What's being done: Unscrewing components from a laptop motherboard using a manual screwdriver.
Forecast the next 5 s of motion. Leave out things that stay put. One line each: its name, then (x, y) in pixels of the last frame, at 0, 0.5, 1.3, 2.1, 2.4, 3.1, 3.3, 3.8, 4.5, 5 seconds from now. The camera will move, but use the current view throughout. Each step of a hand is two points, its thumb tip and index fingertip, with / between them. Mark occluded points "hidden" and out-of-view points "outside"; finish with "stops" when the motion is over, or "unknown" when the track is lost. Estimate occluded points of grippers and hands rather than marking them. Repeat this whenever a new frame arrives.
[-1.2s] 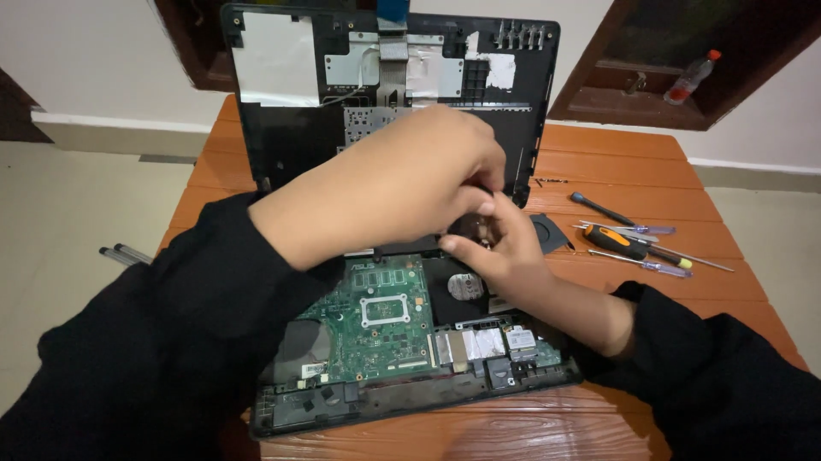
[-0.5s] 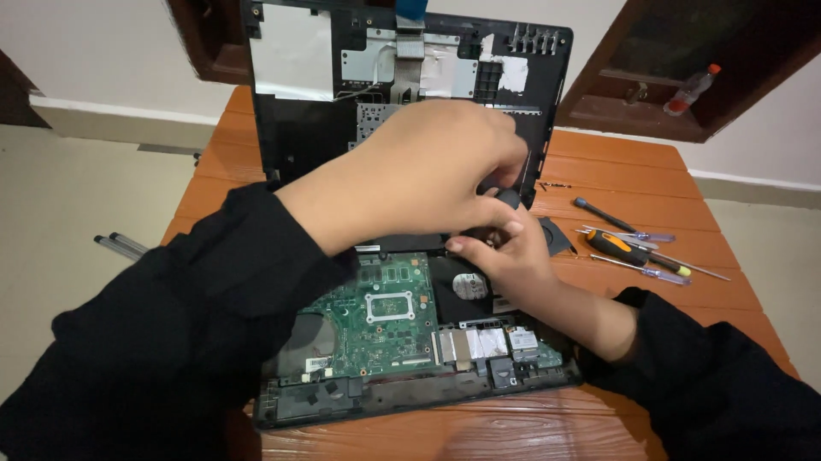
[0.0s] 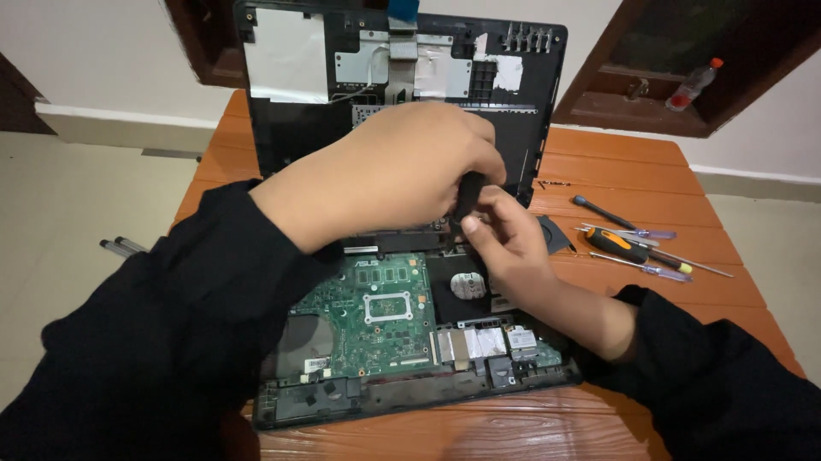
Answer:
black-handled screwdriver: (466, 200) (473, 204) hidden (469, 220) (469, 213) (475, 214) (468, 224) (431, 197) (346, 207) (357, 208)
left hand: (448, 178)/(489, 193) (483, 193)/(483, 185) (462, 198)/(462, 200) (454, 205)/(509, 159) (483, 202)/(507, 189) (479, 205)/(494, 202) (487, 211)/(516, 173) (444, 212)/(447, 153) (361, 223)/(343, 160) (371, 229)/(366, 162)
right hand: (470, 220)/(461, 207) (454, 234)/(481, 219) (446, 234)/(455, 227) (446, 232)/(463, 239) (444, 238)/(440, 234) (445, 235)/(441, 230) (452, 239)/(446, 229) (449, 288)/(446, 234) (442, 290)/(433, 250) (442, 288)/(434, 249)

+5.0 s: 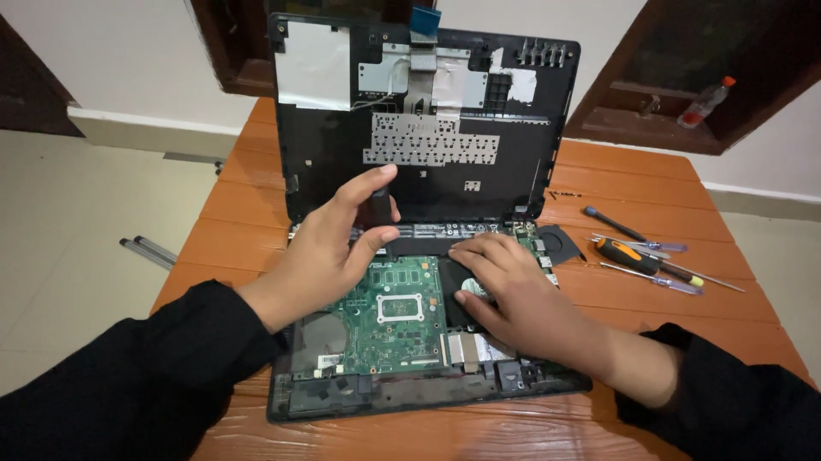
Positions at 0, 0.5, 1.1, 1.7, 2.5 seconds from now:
left hand: (392, 233)/(390, 169) (394, 234)/(393, 169) (391, 228)/(389, 158) (400, 235)/(393, 181) (385, 221)/(359, 189)

